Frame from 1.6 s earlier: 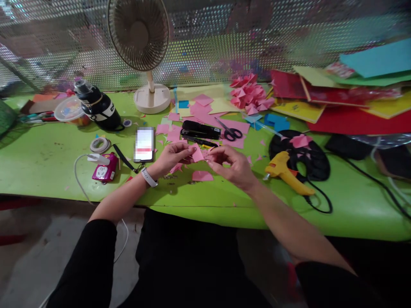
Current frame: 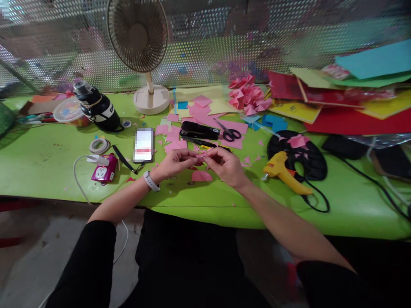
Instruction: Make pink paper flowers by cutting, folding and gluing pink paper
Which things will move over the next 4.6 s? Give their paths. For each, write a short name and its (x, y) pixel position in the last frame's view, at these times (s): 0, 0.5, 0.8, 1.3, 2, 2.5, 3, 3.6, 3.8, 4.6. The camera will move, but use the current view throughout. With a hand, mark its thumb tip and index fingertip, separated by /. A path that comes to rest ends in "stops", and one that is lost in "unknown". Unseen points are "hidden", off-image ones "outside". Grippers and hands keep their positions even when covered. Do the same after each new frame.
small folded pink paper piece: (200, 157) (201, 158) (203, 161) (202, 163) (200, 164) (201, 157) (198, 154) (193, 148) stops
black-handled scissors: (228, 133) (228, 133) (228, 133) (228, 133) (228, 133) (228, 133) (226, 129) (239, 122) (219, 138) (210, 161)
left hand: (201, 162)/(202, 159) (201, 161)/(202, 159) (202, 164)/(202, 163) (203, 167)/(201, 167) (204, 165)/(199, 171) (199, 160)/(195, 161) (196, 158)/(195, 157) (192, 150)/(190, 151) stops
right hand: (202, 160)/(203, 160) (203, 158)/(207, 159) (204, 158)/(210, 166) (202, 162)/(212, 170) (201, 160)/(205, 169) (206, 148)/(210, 158) (227, 137)/(232, 136) (235, 131)/(241, 131) (220, 147)/(224, 146) (203, 171)/(206, 164)

